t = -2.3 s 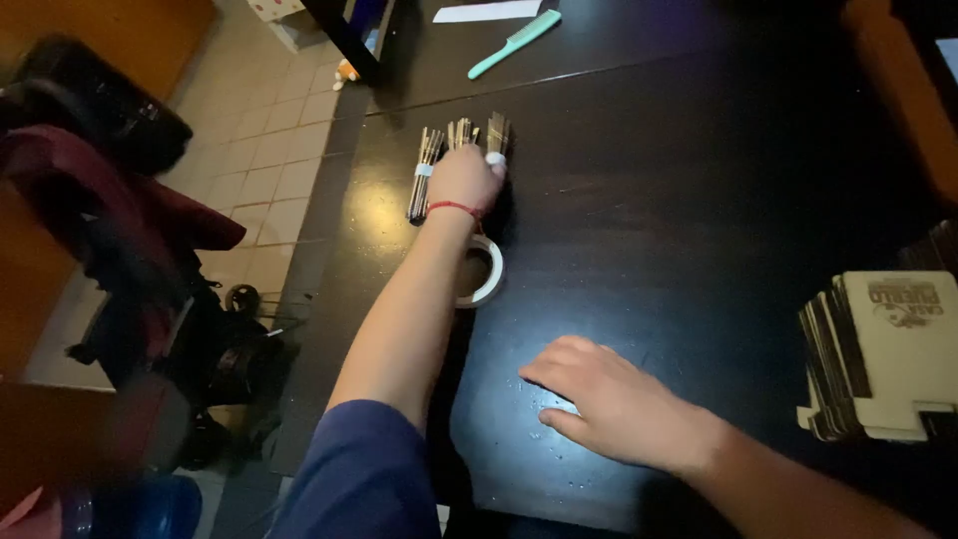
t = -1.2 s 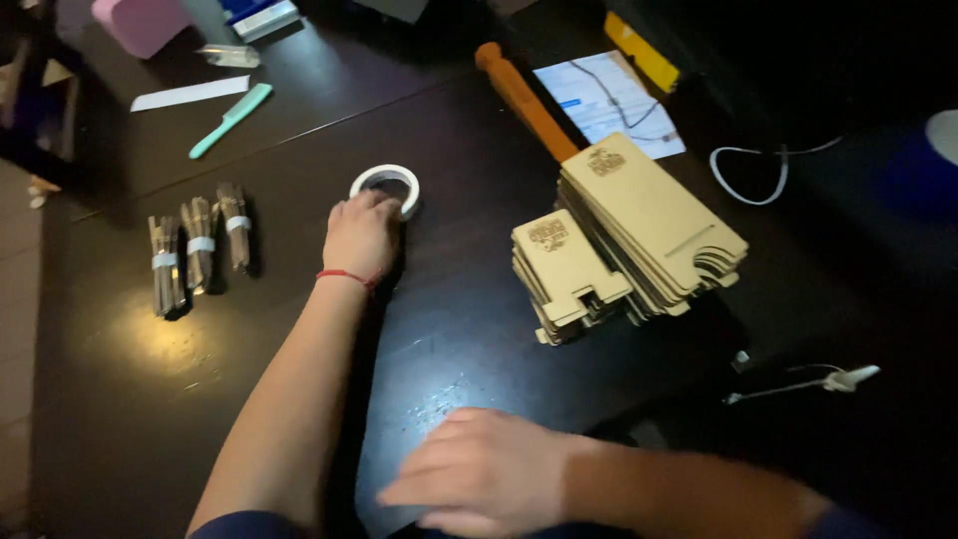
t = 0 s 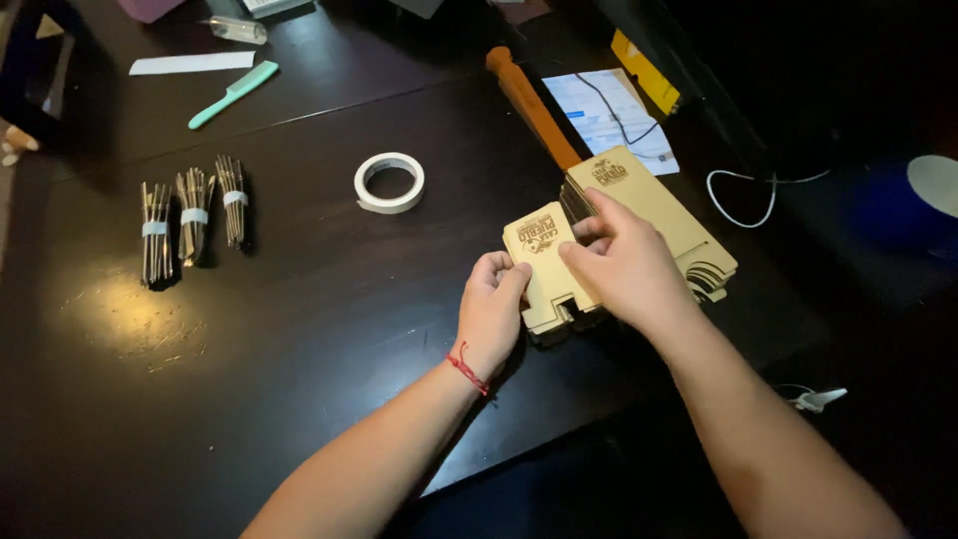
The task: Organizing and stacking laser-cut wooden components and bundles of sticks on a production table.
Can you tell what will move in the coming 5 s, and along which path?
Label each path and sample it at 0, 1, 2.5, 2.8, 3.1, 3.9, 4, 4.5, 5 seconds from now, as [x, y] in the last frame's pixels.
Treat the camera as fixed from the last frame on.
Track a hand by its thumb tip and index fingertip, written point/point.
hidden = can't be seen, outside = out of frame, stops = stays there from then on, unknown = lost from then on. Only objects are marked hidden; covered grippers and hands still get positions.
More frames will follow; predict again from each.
stack of small notched wooden plates: [554, 266] [381, 294] [398, 330] [397, 333] [394, 334] [396, 341] [399, 339] [396, 337] [396, 332]
left hand: [523, 268]/[522, 272] [413, 334]/[357, 242] [410, 341]/[354, 266] [414, 355]/[355, 268] [414, 372]/[346, 262] [411, 355]/[362, 277] [419, 353]/[359, 270] [411, 358]/[363, 275] [346, 315]/[336, 260]
right hand: [561, 253]/[586, 195] [421, 343]/[367, 248] [367, 344]/[367, 270] [358, 351]/[363, 266] [368, 349]/[355, 277] [377, 338]/[356, 298] [378, 336]/[357, 306] [362, 351]/[346, 292] [364, 359]/[367, 293]

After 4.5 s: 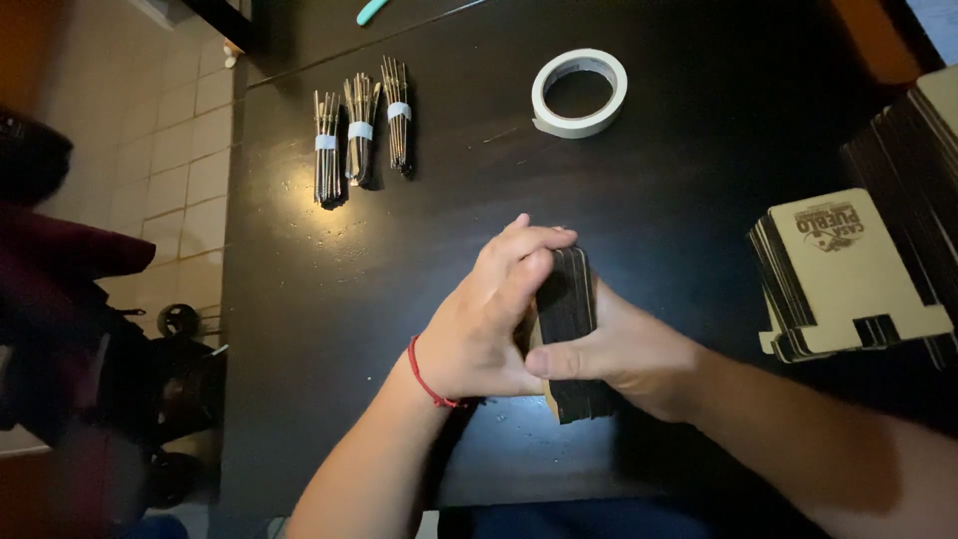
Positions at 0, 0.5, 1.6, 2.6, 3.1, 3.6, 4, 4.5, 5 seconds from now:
stack of small notched wooden plates: [570, 332] [563, 311] [548, 325] [533, 340] [530, 345] [523, 346] [517, 342] [514, 338] [537, 286]
left hand: [584, 360]/[546, 258] [514, 306]/[506, 221] [545, 301]/[535, 258] [536, 297]/[534, 270] [522, 306]/[520, 284] [541, 302]/[515, 285] [525, 295]/[501, 280] [534, 290]/[500, 271] [546, 272]/[520, 220]
right hand: [529, 359]/[510, 254] [524, 350]/[531, 253] [518, 359]/[520, 260] [512, 365]/[508, 262] [506, 372]/[504, 268] [507, 372]/[506, 258] [517, 348]/[510, 256] [528, 339]/[516, 254] [531, 306]/[585, 184]

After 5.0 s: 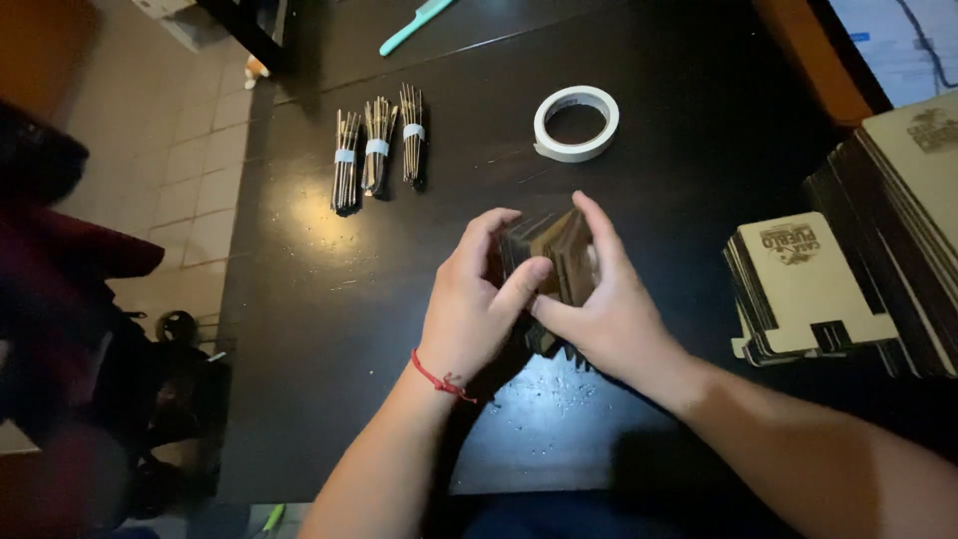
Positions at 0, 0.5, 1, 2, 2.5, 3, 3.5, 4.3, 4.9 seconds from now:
stack of small notched wooden plates: [531, 277] [419, 252] [380, 265] stops
stack of small notched wooden plates: [801, 283] [801, 283] [801, 283] [792, 266] [806, 261] [589, 255] [546, 266] [550, 269] [552, 293]
left hand: [540, 265]/[519, 221] [392, 212]/[407, 217] [378, 239]/[366, 232] [553, 278]/[563, 262] [541, 274]/[553, 260] [554, 323]/[508, 179] [576, 341]/[539, 187] [570, 327]/[561, 250] [568, 304]/[558, 216]
right hand: [525, 296]/[577, 194] [571, 257]/[623, 168] [534, 306]/[551, 225] [709, 300]/[808, 216] [716, 297]/[807, 188] [538, 310]/[605, 161] [518, 336]/[574, 192] [528, 332]/[566, 190] [519, 336]/[563, 189]

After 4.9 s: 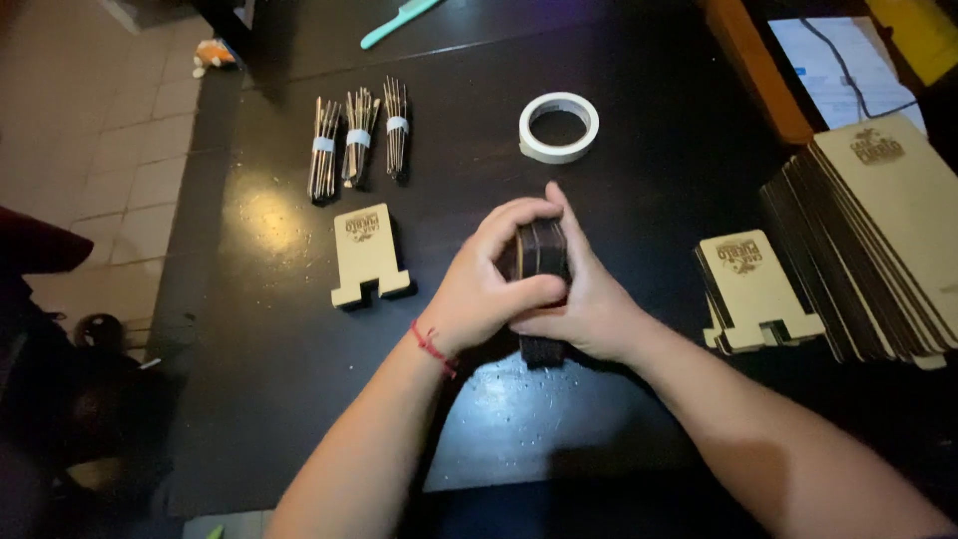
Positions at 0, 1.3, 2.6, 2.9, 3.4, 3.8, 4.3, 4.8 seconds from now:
stack of small notched wooden plates: [540, 287] [556, 299] [543, 310] [542, 312] [538, 321] [532, 320] [531, 320] [523, 315]
left hand: [568, 292]/[555, 210] [538, 261]/[534, 231] [528, 269]/[552, 235] [537, 269]/[548, 242] [540, 284]/[533, 260] [540, 272]/[531, 256] [547, 268]/[525, 258] [536, 259]/[517, 255]
right hand: [511, 327]/[557, 186] [535, 318]/[558, 209] [534, 324]/[536, 213] [535, 327]/[540, 219] [531, 332]/[515, 236] [511, 343]/[522, 231] [512, 348]/[528, 226] [517, 343]/[530, 228]

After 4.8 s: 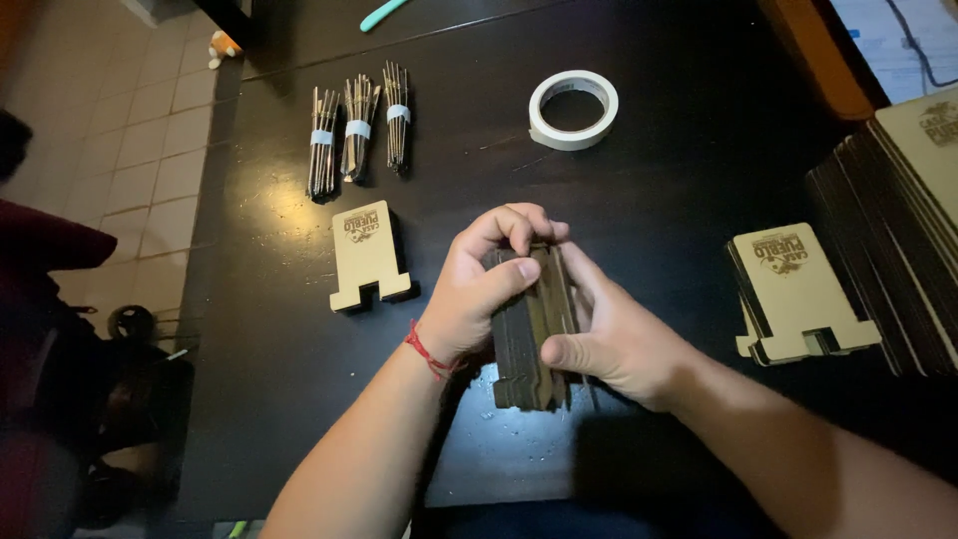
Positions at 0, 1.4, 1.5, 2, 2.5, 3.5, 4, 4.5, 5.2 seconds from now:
stack of small notched wooden plates: [528, 326] [494, 359] [524, 337] [554, 302] [556, 286] [493, 249] [447, 145] [442, 111] [453, 110]
left hand: [542, 265]/[520, 260] [498, 311]/[475, 302] [533, 337]/[510, 334] [581, 386]/[571, 260] [602, 352]/[593, 305] [517, 266]/[461, 131] [204, 167]/[198, 145] [209, 171]/[203, 148] [260, 216]/[288, 202]
right hand: [519, 364]/[538, 226] [552, 412]/[589, 228] [520, 386]/[530, 263] [524, 366]/[546, 239] [520, 355]/[586, 209] [476, 313]/[532, 159] [423, 185]/[437, 57] [411, 147]/[435, 35] [417, 298]/[413, 213]

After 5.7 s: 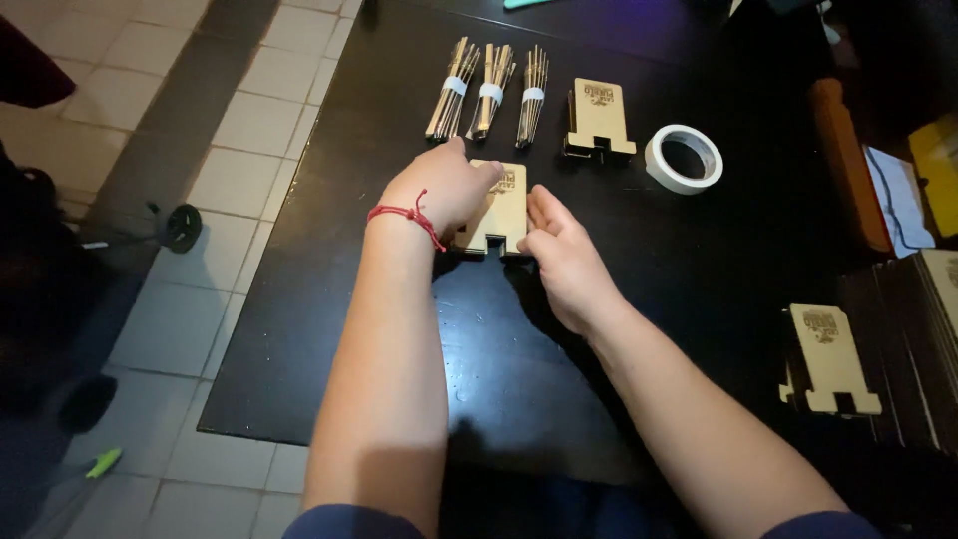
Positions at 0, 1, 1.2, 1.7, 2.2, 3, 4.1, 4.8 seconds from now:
stack of small notched wooden plates: [494, 208] [514, 185] [516, 183] [517, 182] [515, 181] [520, 181] [549, 170] [549, 170]
stack of small notched wooden plates: [829, 359] [829, 359] [829, 359] [829, 359] [829, 359] [829, 359] [790, 339] [658, 274]
left hand: [507, 169]/[468, 164] [475, 226]/[479, 219] [468, 213]/[477, 209] [481, 228]/[479, 209] [488, 228]/[478, 208] [522, 204]/[481, 182] [608, 203]/[621, 190] [706, 327]/[736, 231]
right hand: [520, 252]/[540, 187] [539, 240]/[541, 220] [538, 244]/[545, 210] [544, 240]/[545, 211] [544, 230]/[542, 212] [542, 235]/[542, 212] [755, 356]/[824, 282] [616, 327]/[726, 212]

